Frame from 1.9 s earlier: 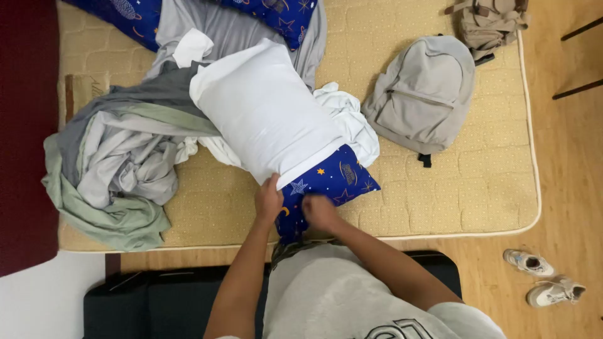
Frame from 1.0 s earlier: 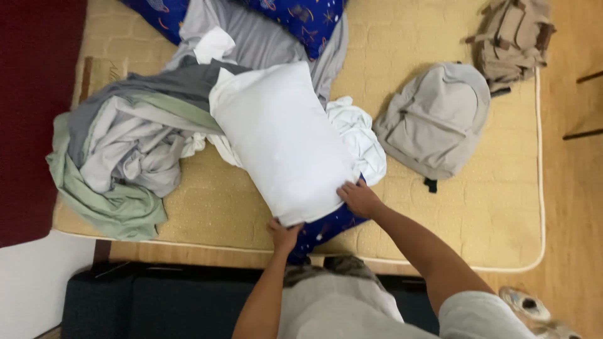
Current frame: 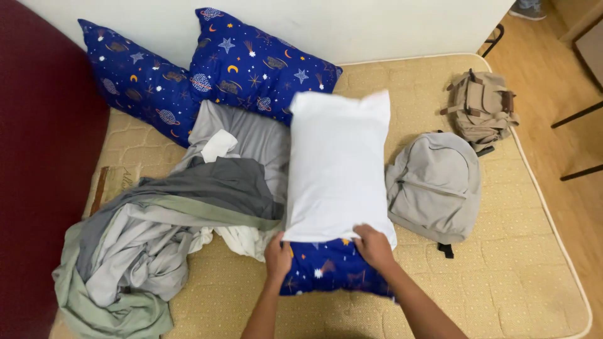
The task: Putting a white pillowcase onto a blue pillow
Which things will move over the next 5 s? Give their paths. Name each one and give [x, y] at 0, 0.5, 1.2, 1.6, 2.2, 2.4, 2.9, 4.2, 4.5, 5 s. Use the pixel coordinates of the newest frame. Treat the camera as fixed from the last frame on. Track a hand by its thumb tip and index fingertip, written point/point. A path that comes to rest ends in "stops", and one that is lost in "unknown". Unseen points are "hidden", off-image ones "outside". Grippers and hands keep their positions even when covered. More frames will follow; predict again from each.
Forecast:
white pillowcase: [337, 169] [336, 206] [337, 190] [340, 194] [335, 200] [334, 207] [327, 217] [317, 214] [313, 221] [316, 236]
blue space-print pillow: [332, 266] [329, 295] [340, 277] [346, 283] [336, 292] [337, 301] [359, 306] [322, 310] [320, 319] [313, 333]
left hand: [287, 240]/[286, 233] [291, 279]/[283, 279] [322, 270]/[304, 250] [311, 248]/[312, 249] [307, 260]/[310, 259] [317, 276]/[315, 280] [304, 298]/[309, 297] [315, 241]/[315, 241] [311, 253]/[312, 250] [332, 325]/[334, 321]
right hand: [355, 238]/[353, 229] [376, 295]/[371, 281] [323, 244]/[318, 236] [317, 261]/[313, 256] [335, 216]/[362, 205] [344, 223]/[351, 225] [348, 201]/[352, 203] [347, 309]/[349, 291] [345, 296]/[338, 281] [348, 277]/[353, 268]

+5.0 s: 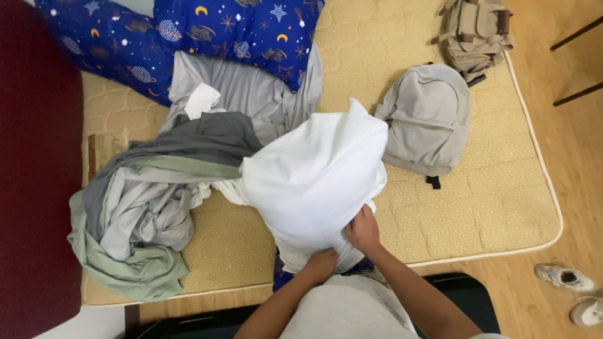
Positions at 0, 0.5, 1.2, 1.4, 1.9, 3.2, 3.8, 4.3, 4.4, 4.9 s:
white pillowcase: [316, 184] [314, 180] [310, 176] [309, 178] [311, 181] [314, 200] [307, 209] [313, 208] [313, 207] [318, 200]
blue space-print pillow: [316, 271] [329, 267] [330, 261] [338, 259] [362, 251] [320, 286] [317, 296] [309, 297] [308, 297] [317, 286]
left hand: [334, 263]/[336, 260] [329, 268]/[336, 257] [312, 175]/[309, 170] [310, 167]/[310, 172] [317, 189]/[317, 191] [306, 163]/[301, 150] [300, 209]/[295, 213] [316, 222]/[316, 225] [314, 218]/[315, 219] [314, 213]/[316, 212]
right hand: [348, 221]/[353, 212] [328, 164]/[327, 159] [329, 132]/[331, 129] [328, 131]/[329, 130] [337, 147]/[339, 143] [333, 184]/[331, 177] [321, 210]/[321, 207] [297, 199]/[292, 185] [297, 192]/[292, 180] [296, 176]/[295, 171]

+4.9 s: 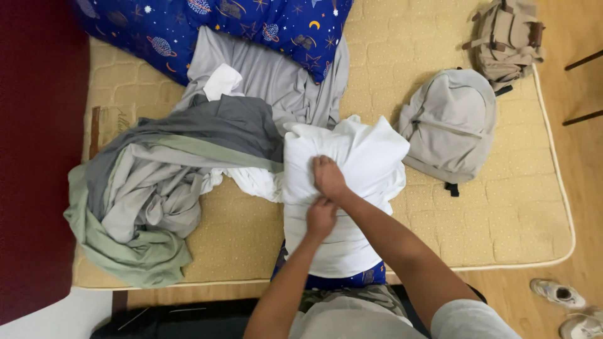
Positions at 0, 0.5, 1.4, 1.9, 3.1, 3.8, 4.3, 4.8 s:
white pillowcase: [339, 195] [340, 197] [332, 193] [332, 190] [329, 187] [352, 157] [344, 150] [319, 160]
blue space-print pillow: [334, 281] [333, 286] [332, 280] [333, 279] [329, 278] [358, 247] [377, 226] [388, 223]
left hand: [335, 207]/[336, 207] [293, 179]/[292, 180] [300, 201]/[299, 203] [304, 197]/[303, 198] [304, 275]/[303, 261] [332, 206]/[332, 202] [318, 205]/[317, 205] [356, 234]/[348, 232]
right hand: [317, 169]/[317, 164] [324, 198]/[319, 190] [330, 184]/[330, 185] [333, 182]/[334, 182] [345, 249]/[350, 231] [334, 258]/[351, 220] [360, 207]/[361, 188] [349, 189]/[349, 186]

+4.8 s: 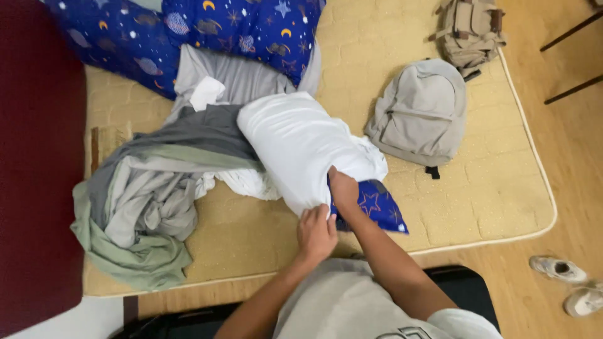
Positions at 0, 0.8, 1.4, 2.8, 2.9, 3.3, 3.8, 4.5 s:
white pillowcase: [300, 151] [299, 157] [307, 170] [321, 158] [336, 149] [342, 153] [345, 168] [337, 171]
blue space-print pillow: [369, 204] [327, 232] [326, 260] [331, 225] [339, 212] [349, 237] [355, 257] [348, 261]
left hand: [336, 215]/[329, 215] [284, 235]/[283, 220] [323, 166]/[322, 160] [295, 207]/[295, 206] [296, 183]/[302, 193] [322, 240]/[317, 230] [338, 185]/[337, 173] [332, 187]/[333, 188]
right hand: [333, 177]/[333, 175] [354, 193]/[350, 192] [346, 240]/[342, 242] [384, 199]/[379, 197] [401, 176]/[400, 191] [388, 237]/[387, 233] [369, 173]/[368, 161] [356, 181]/[351, 177]

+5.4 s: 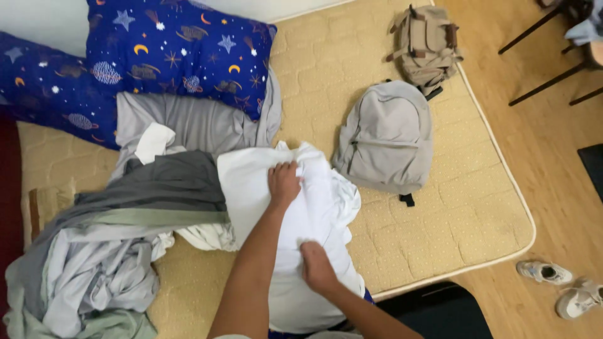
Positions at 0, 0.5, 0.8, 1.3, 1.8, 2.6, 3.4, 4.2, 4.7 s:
white pillowcase: [290, 234] [292, 220] [288, 221] [294, 218] [294, 217] [295, 219] [304, 213] [306, 207] [314, 210]
blue space-print pillow: [316, 333] [304, 314] [314, 313] [313, 312] [319, 309] [325, 307] [318, 305] [327, 299] [322, 307]
left hand: [299, 178]/[294, 167] [270, 210]/[252, 205] [269, 234]/[267, 226] [273, 211]/[274, 211] [293, 246]/[297, 244] [295, 236]/[296, 238] [258, 209]/[258, 210] [278, 245]/[279, 246] [283, 223]/[284, 227]
right hand: [307, 258]/[299, 252] [307, 239]/[306, 239] [308, 210]/[305, 195] [300, 209]/[298, 197] [310, 218]/[311, 205] [296, 196]/[293, 195] [299, 228]/[303, 231] [317, 205]/[316, 202] [273, 197]/[272, 178]

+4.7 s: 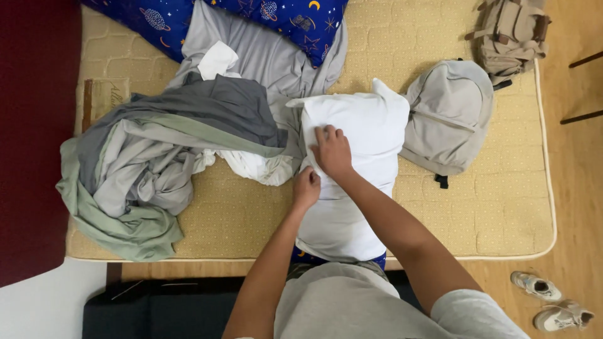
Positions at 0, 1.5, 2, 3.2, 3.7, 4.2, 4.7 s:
white pillowcase: [349, 171] [334, 165] [322, 174] [311, 167] [314, 168] [319, 176] [317, 167]
blue space-print pillow: [334, 261] [328, 250] [299, 260] [363, 250] [365, 252] [367, 259] [336, 254]
left hand: [315, 176]/[314, 180] [317, 183]/[318, 164] [344, 136]/[338, 118] [327, 145]/[320, 152] [331, 147]/[324, 156] [329, 150]/[321, 154] [324, 110]/[316, 85]
right hand: [313, 149]/[317, 129] [362, 155]/[364, 151] [326, 187]/[326, 191] [467, 181]/[478, 183] [340, 153]/[337, 136] [339, 159]/[341, 163] [341, 148]/[340, 153]

